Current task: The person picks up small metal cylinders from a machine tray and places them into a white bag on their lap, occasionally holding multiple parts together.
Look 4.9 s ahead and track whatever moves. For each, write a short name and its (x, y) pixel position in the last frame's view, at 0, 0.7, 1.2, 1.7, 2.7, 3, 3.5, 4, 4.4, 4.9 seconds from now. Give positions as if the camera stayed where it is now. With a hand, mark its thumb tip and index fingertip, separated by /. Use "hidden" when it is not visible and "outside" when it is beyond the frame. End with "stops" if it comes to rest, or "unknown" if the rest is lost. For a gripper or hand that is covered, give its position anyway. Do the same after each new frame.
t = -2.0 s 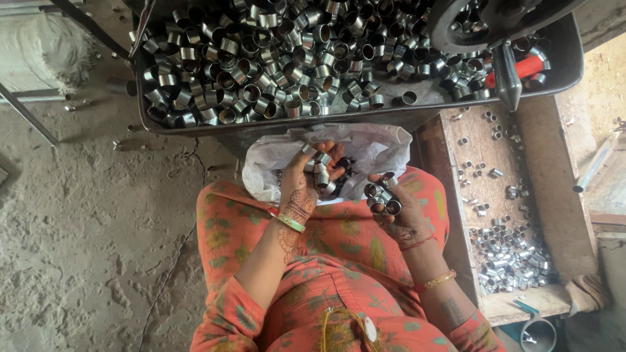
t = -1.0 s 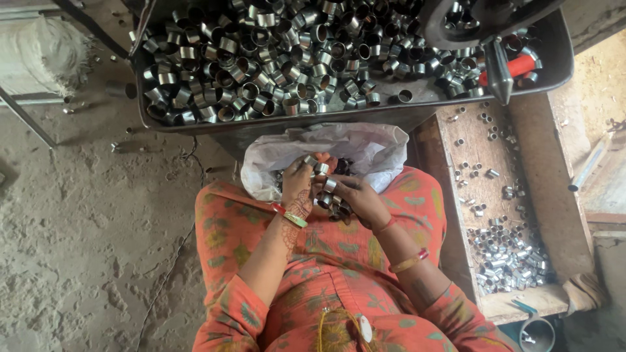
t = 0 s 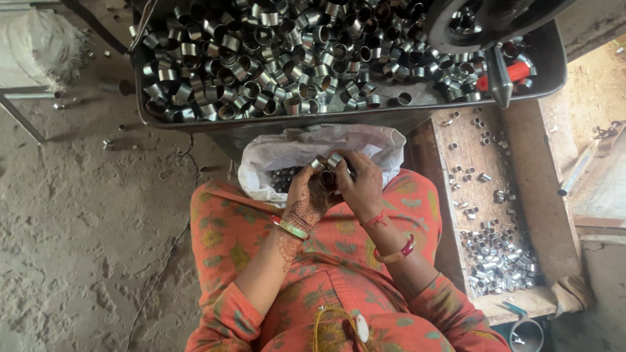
handful of shiny metal cylinders: (328, 171) (324, 176) (325, 170) (319, 174) (320, 170) (322, 166) (331, 156) (334, 179) (333, 194) (333, 183)
handful of shiny metal cylinders: hidden hidden hidden hidden hidden (356, 71) (370, 93) (370, 160) (365, 180) (373, 182)
left hand: (314, 163)/(334, 162) (312, 167)/(332, 162) (304, 159)/(317, 157) (307, 164)/(325, 165) (315, 161)/(319, 145) (316, 159)/(322, 136) (323, 147)/(339, 125) (315, 153)/(342, 153) (329, 179)/(338, 172) (321, 177)/(338, 164)
right hand: (343, 160)/(338, 152) (372, 149)/(361, 147) (349, 165)/(343, 161) (325, 181)/(328, 169) (319, 105)/(355, 54) (335, 88)/(360, 54) (351, 109)/(370, 71) (357, 171)/(369, 136) (353, 194)/(357, 162) (368, 189)/(362, 165)

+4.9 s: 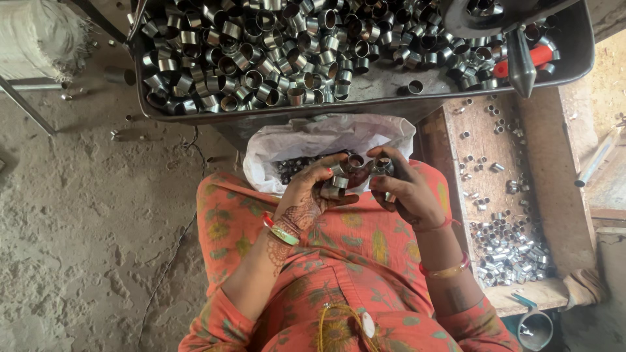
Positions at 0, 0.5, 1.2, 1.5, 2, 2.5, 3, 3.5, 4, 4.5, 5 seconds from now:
handful of shiny metal cylinders: (341, 175) (330, 167) hidden hidden hidden hidden hidden hidden hidden hidden hidden
handful of shiny metal cylinders: (383, 174) (385, 178) (368, 173) (365, 167) (367, 162) hidden hidden hidden hidden hidden hidden
handful of shiny metal cylinders: hidden hidden hidden hidden hidden hidden hidden (374, 35) (400, 42) (398, 69) (365, 132)
left hand: (329, 170)/(346, 155) (326, 172)/(326, 145) (318, 168)/(328, 150) (320, 162)/(326, 148) (326, 174)/(326, 159) (329, 169)/(333, 154) (332, 50)/(341, 28) (328, 58)/(344, 31) (331, 49)/(344, 20) (335, 45)/(346, 26) (329, 50)/(341, 33)
right hand: (378, 181)/(372, 156) (391, 174)/(379, 153) (382, 161)/(357, 150) (384, 148)/(358, 146) (387, 144)/(359, 140) (353, 114)/(364, 88) (327, 65)/(346, 16) (373, 30)/(371, 17) (443, 21)/outside (432, 54)/(403, 40) (387, 128)/(368, 111)

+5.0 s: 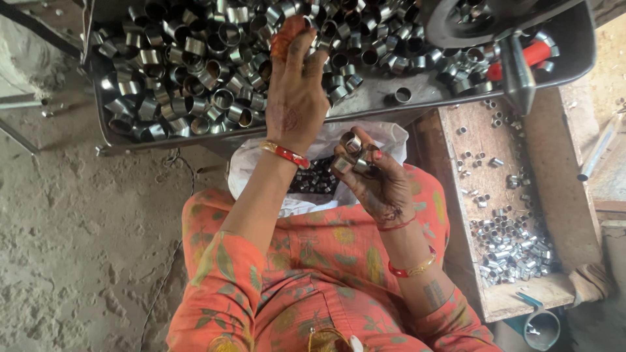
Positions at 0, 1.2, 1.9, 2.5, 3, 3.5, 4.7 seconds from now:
handful of shiny metal cylinders: (354, 156) (340, 84) (396, 69) (351, 184) (337, 203) (325, 198) (313, 216)
left hand: (311, 73)/(322, 55) (315, 64)/(317, 48) (316, 47)/(315, 31) (313, 180)/(325, 159) (324, 199)/(323, 182) (297, 190)/(308, 176) (300, 184)/(313, 183)
right hand: (377, 153)/(357, 132) (325, 100)/(324, 54) (406, 63)/(410, 38) (370, 180)/(359, 160) (351, 201)/(346, 183) (356, 189)/(350, 175) (310, 187)/(299, 167)

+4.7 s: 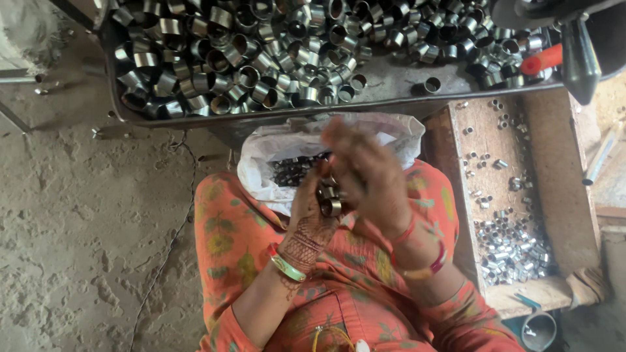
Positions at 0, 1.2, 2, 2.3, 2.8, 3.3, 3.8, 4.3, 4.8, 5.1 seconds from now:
handful of shiny metal cylinders: (330, 197) (332, 204) (317, 189) (331, 190) (326, 181) hidden hidden hidden hidden hidden
handful of shiny metal cylinders: hidden hidden (403, 140) (374, 171) (379, 179) (339, 191) (338, 192) (344, 186) (358, 186) (362, 186)
left hand: (319, 163)/(331, 164) (330, 175)/(346, 175) (337, 172)/(344, 153) (363, 190)/(351, 164) (311, 158)/(337, 149) (332, 169)/(346, 163) (322, 162)/(339, 159) (328, 174)/(329, 161) (316, 161)/(347, 159) (363, 197)/(366, 191)
right hand: (337, 160)/(328, 138) (342, 82)/(360, 28) (414, 136)/(402, 122) (379, 175)/(369, 159) (387, 180)/(369, 166) (334, 207)/(341, 170) (337, 205)/(340, 165) (349, 198)/(355, 158) (362, 190)/(368, 155) (364, 201)/(370, 169)

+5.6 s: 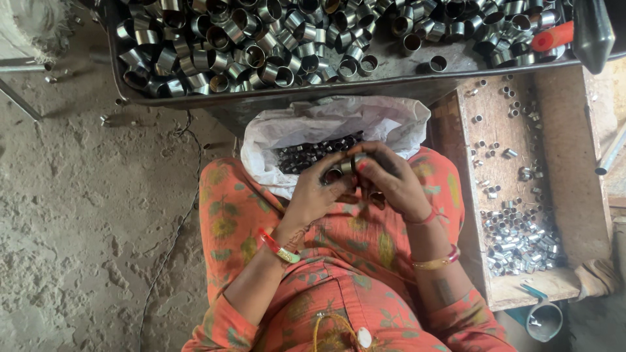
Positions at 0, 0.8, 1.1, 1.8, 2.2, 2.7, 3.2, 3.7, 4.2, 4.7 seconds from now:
handful of shiny metal cylinders: (351, 172) (326, 169) (337, 167) (332, 162) (321, 155) (328, 150) (336, 157) hidden hidden hidden
handful of shiny metal cylinders: hidden hidden hidden (387, 9) (361, 132) (369, 162) (374, 152) (360, 165) (327, 172) (333, 164)
left hand: (350, 178)/(347, 155) (321, 149)/(333, 148) (333, 151)/(341, 150) (322, 147)/(342, 138) (309, 130)/(334, 118) (339, 153)/(343, 133) (327, 143)/(337, 135) (314, 150)/(319, 140) (316, 151)/(329, 144) (333, 162)/(334, 144)
right hand: (364, 160)/(354, 150) (335, 149)/(349, 114) (321, 68)/outside (375, 10)/outside (366, 139)/(357, 108) (357, 154)/(349, 142) (388, 138)/(376, 123) (368, 153)/(355, 147) (310, 186)/(321, 146) (336, 168)/(342, 138)

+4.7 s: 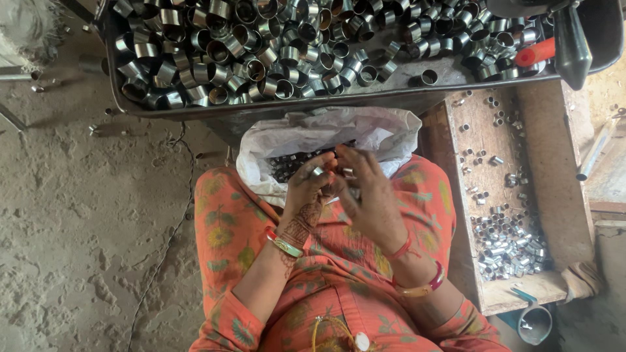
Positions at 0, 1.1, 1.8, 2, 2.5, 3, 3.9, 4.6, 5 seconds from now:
handful of shiny metal cylinders: (331, 174) (328, 174) (318, 179) (321, 178) (323, 183) (342, 193) hidden hidden hidden
handful of shiny metal cylinders: hidden hidden hidden hidden (364, 56) (362, 165) (352, 169) (342, 168) (327, 176)
left hand: (330, 172)/(331, 154) (330, 176)/(332, 160) (324, 176)/(326, 158) (326, 177)/(328, 161) (324, 173)/(329, 155) (341, 167)/(351, 153) (343, 171)/(346, 155) (316, 157)/(331, 159) (321, 156)/(334, 164)
right hand: (335, 179)/(340, 149) (350, 175)/(351, 159) (395, 81)/(394, 66) (352, 84)/(370, 38) (351, 53)/(372, 19) (359, 182)/(360, 155) (360, 186)/(354, 166) (361, 167)/(349, 152) (410, 54)/(452, 7)

